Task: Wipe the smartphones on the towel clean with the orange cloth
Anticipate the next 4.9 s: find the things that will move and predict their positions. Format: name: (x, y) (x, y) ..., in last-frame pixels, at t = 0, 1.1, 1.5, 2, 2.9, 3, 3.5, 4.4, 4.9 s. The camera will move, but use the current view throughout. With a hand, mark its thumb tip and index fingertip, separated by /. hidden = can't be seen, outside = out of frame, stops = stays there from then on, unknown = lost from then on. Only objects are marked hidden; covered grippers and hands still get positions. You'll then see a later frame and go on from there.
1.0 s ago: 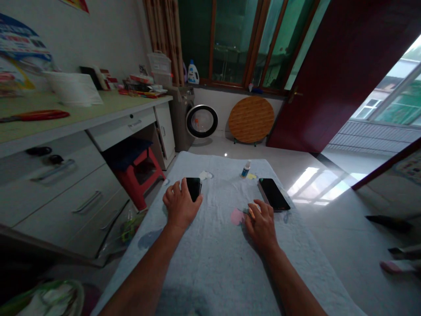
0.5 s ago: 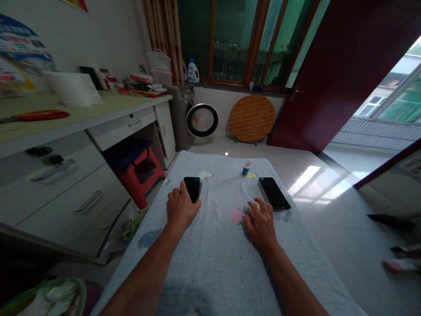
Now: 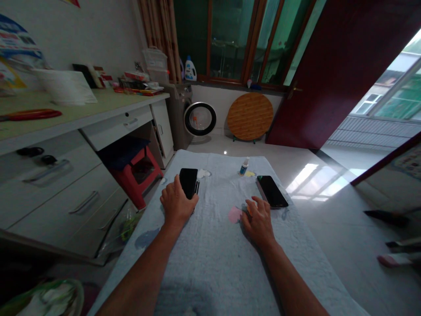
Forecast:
black smartphone: (187, 183) (220, 209) (221, 212) (223, 212) (224, 212) (224, 212) (224, 212) stops
small orange cloth: (247, 209) hidden hidden hidden hidden hidden hidden hidden (225, 221)
left hand: (193, 192)/(177, 175) (228, 231)/(220, 203) (220, 239)/(220, 204) (225, 213)/(219, 199) (219, 210)/(219, 204) (226, 217)/(221, 204) (226, 239)/(224, 206) (232, 236)/(229, 205) (228, 233)/(226, 208)
right hand: (246, 213)/(245, 202) (248, 213)/(246, 204) (251, 212)/(246, 204) (249, 210)/(245, 205) (249, 210)/(244, 208) (250, 210)/(244, 209) (249, 212)/(243, 211) (231, 213)/(225, 209) (229, 226)/(223, 226)

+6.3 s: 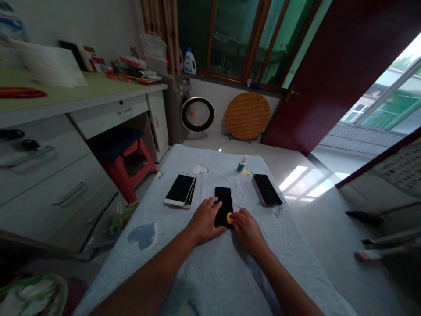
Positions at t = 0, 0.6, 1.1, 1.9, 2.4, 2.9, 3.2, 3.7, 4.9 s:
small orange cloth: (230, 218) (229, 188) (217, 184) (230, 187) (234, 212) (235, 220) (231, 195) (223, 184) (216, 220)
left hand: (225, 229)/(224, 204) (224, 228)/(222, 203) (224, 228)/(222, 203) (225, 228)/(222, 202) (225, 228)/(222, 202) (224, 228)/(222, 203) (224, 228)/(222, 202) (224, 228)/(223, 203) (218, 223)/(213, 191)
right hand: (235, 221)/(228, 220) (232, 189)/(227, 188) (219, 184)/(217, 185) (232, 187)/(230, 187) (236, 213)/(234, 217) (237, 220)/(234, 225) (233, 195)/(232, 198) (226, 184)/(223, 185) (220, 218)/(212, 223)

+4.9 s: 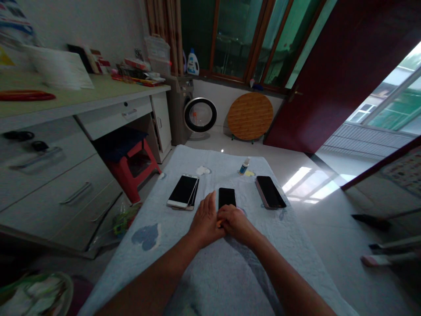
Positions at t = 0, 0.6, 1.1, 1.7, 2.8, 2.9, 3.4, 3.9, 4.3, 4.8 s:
small orange cloth: (219, 222) (227, 187) (222, 221) (223, 186) (219, 205) (218, 200) (218, 187) (235, 187) (238, 202) (241, 226)
left hand: (221, 226)/(215, 193) (227, 229)/(223, 203) (227, 227)/(221, 199) (229, 230)/(229, 211) (230, 230)/(229, 225) (230, 230)/(229, 224) (231, 230)/(230, 224) (231, 230)/(230, 224) (231, 230)/(231, 217) (231, 229)/(228, 212)
right hand: (222, 220)/(215, 225) (230, 187)/(225, 187) (226, 221)/(220, 225) (226, 186)/(222, 186) (219, 204)/(217, 206) (219, 198)/(217, 201) (221, 186)/(217, 189) (237, 186)/(235, 188) (240, 202)/(238, 203) (244, 227)/(240, 231)

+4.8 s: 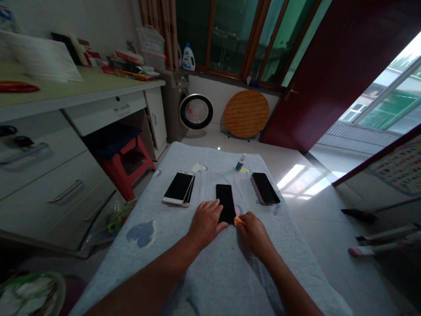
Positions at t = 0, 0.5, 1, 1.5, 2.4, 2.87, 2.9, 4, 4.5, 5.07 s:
small orange cloth: (237, 221) (231, 186) (217, 182) (229, 182) (217, 219) (229, 202) (228, 200) (220, 183) (233, 192) (236, 221)
left hand: (226, 225)/(223, 208) (226, 224)/(224, 208) (226, 223)/(225, 208) (227, 223)/(224, 208) (223, 221)/(222, 198) (226, 224)/(223, 203) (225, 224)/(223, 203) (225, 225)/(224, 207) stops
right hand: (240, 222)/(235, 226) (234, 186)/(232, 188) (219, 181)/(217, 182) (231, 182)/(229, 185) (221, 218)/(215, 221) (231, 204)/(225, 203) (232, 201)/(225, 201) (223, 181)/(220, 183) (234, 193)/(234, 196) (238, 221)/(237, 225)

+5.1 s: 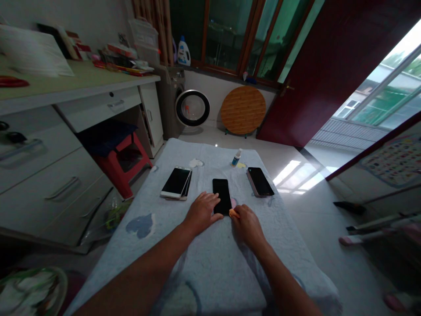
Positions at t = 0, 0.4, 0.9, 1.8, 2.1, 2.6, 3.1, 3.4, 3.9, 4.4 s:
small orange cloth: (232, 212) (227, 218) (213, 216) (224, 203) (223, 181) (214, 194) (212, 188) (212, 197) (212, 214) (212, 205)
left hand: (222, 216)/(221, 200) (214, 208)/(220, 200) (215, 207)/(221, 201) (219, 215)/(221, 200) (219, 215)/(221, 200) (220, 213)/(216, 187) (219, 213)/(211, 182) (218, 213)/(212, 183) (212, 211)/(210, 183) (219, 210)/(216, 201)
right hand: (233, 213)/(232, 216) (228, 217)/(226, 220) (212, 214)/(210, 214) (227, 203)/(222, 205) (225, 181)/(222, 182) (217, 195)/(212, 197) (214, 188)/(212, 189) (212, 186)/(211, 190) (212, 213)/(211, 217) (214, 194)/(211, 197)

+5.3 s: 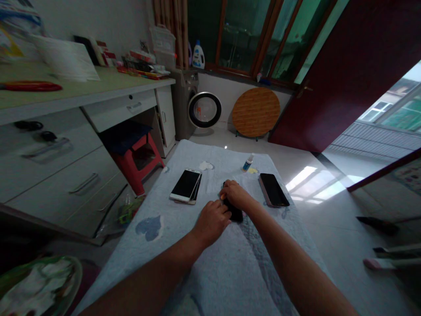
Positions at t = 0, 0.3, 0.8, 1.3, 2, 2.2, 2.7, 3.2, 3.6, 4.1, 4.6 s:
small orange cloth: (222, 197) (222, 183) (230, 179) (225, 180) (240, 184) (240, 191) (242, 219) (237, 203) (229, 183) (225, 197) (233, 186)
right hand: (223, 195)/(221, 198) (224, 182)/(220, 184) (232, 180)/(230, 183) (226, 180)/(226, 182) (241, 185)/(241, 186) (241, 192)/(241, 194) (244, 223)/(239, 223) (238, 205)/(235, 207) (233, 184)/(229, 185) (227, 198)/(223, 198) (236, 188)/(231, 186)

